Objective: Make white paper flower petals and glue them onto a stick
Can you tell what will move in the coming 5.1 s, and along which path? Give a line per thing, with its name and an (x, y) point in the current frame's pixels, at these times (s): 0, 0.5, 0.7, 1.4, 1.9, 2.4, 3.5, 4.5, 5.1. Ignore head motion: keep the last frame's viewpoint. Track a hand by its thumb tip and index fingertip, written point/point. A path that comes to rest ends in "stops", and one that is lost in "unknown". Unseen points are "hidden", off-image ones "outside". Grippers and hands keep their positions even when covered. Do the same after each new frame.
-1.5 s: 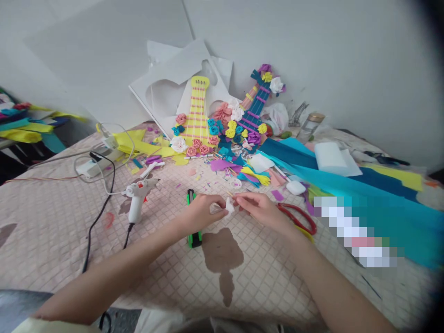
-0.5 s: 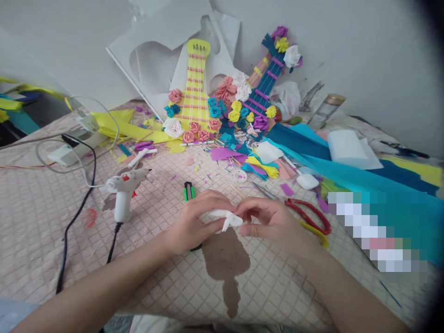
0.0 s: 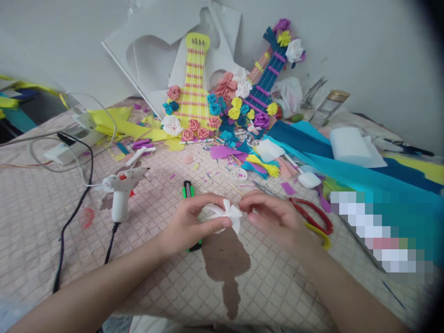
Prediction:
thin wooden stick: hidden (237, 191) (236, 190) (236, 192) (236, 191) hidden (249, 189) (233, 212) (233, 213)
left hand: (228, 221)/(231, 209) (235, 222)/(235, 213) (234, 221)/(235, 213) (235, 223)/(236, 215) (233, 220)/(234, 217) (230, 216)/(227, 218) (226, 206)/(226, 210) (227, 217)/(234, 215) (227, 217)/(236, 216)
right hand: (249, 215)/(241, 208) (237, 215)/(237, 214) (238, 216)/(238, 214) (235, 218)/(232, 214) (235, 217)/(234, 211) (235, 221)/(238, 221) (252, 198)/(249, 192) (235, 215)/(233, 216) (234, 214)/(234, 219)

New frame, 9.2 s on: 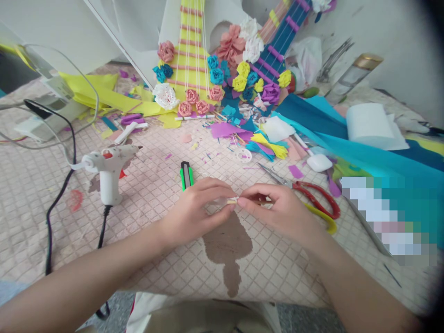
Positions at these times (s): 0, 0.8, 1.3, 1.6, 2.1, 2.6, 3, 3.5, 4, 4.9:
white paper petals: (232, 201) (234, 202) (235, 201) (235, 198) (229, 211) (230, 213) (232, 205) (228, 205) stops
thin wooden stick: (239, 199) (243, 199) (242, 197) (241, 197) (249, 199) stops
left hand: (234, 206)/(241, 203) (236, 212)/(241, 195) (234, 209)/(239, 204) (233, 205)/(238, 202) (233, 198)/(233, 205) (233, 201)/(236, 205) (236, 208)/(237, 206) (234, 198)/(232, 205) (231, 202)/(233, 204) (233, 196)/(234, 203)
right hand: (239, 200)/(238, 205) (241, 202)/(254, 196) (242, 197)/(249, 196) (241, 198)/(247, 196) (239, 201)/(243, 199) (238, 201)/(239, 202) (240, 198)/(241, 201) (239, 196)/(241, 196) (236, 199)/(237, 200) (236, 199)/(236, 199)

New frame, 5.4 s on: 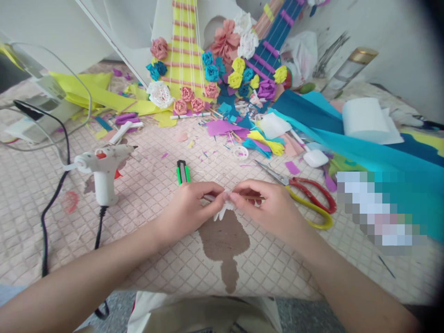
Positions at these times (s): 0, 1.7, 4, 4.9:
white paper petals: (223, 206) (224, 202) hidden (229, 199)
thin wooden stick: (246, 197) (246, 194) (238, 192) (247, 195)
left hand: (226, 197)/(227, 203) (225, 189)/(228, 199) (224, 208)/(225, 174) (226, 193)/(229, 181)

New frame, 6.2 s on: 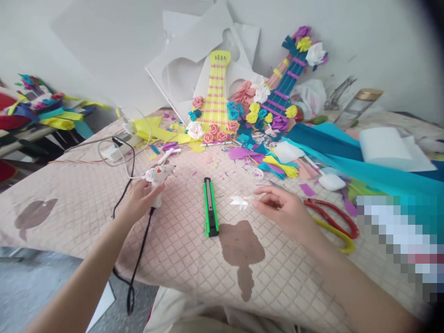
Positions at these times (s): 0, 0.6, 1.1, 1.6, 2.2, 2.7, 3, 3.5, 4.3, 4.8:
white hot glue gun: hidden (157, 196) (221, 246) (222, 244) stops
right hand: (254, 203)/(255, 197) (254, 203)/(250, 207) (249, 206)/(245, 210) stops

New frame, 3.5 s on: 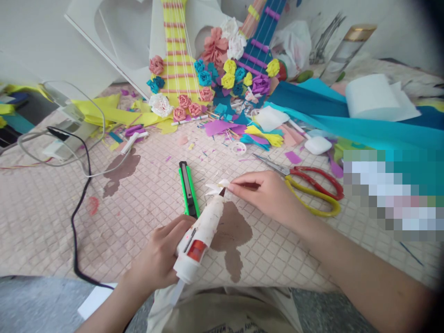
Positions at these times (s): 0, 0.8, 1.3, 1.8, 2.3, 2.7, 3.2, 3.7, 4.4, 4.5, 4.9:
white hot glue gun: (199, 237) (201, 242) (202, 238) (202, 237) (200, 237) (200, 236) (200, 235) (146, 215) (112, 174) stops
left hand: (194, 244)/(201, 241) (197, 250)/(202, 242) (196, 247)/(202, 240) (194, 247)/(200, 243) (192, 246)/(197, 246) (193, 244)/(199, 240) (192, 244)/(200, 237) (163, 220)/(171, 212) (126, 185)/(119, 193) (111, 188)/(110, 191) (198, 209)/(199, 181)

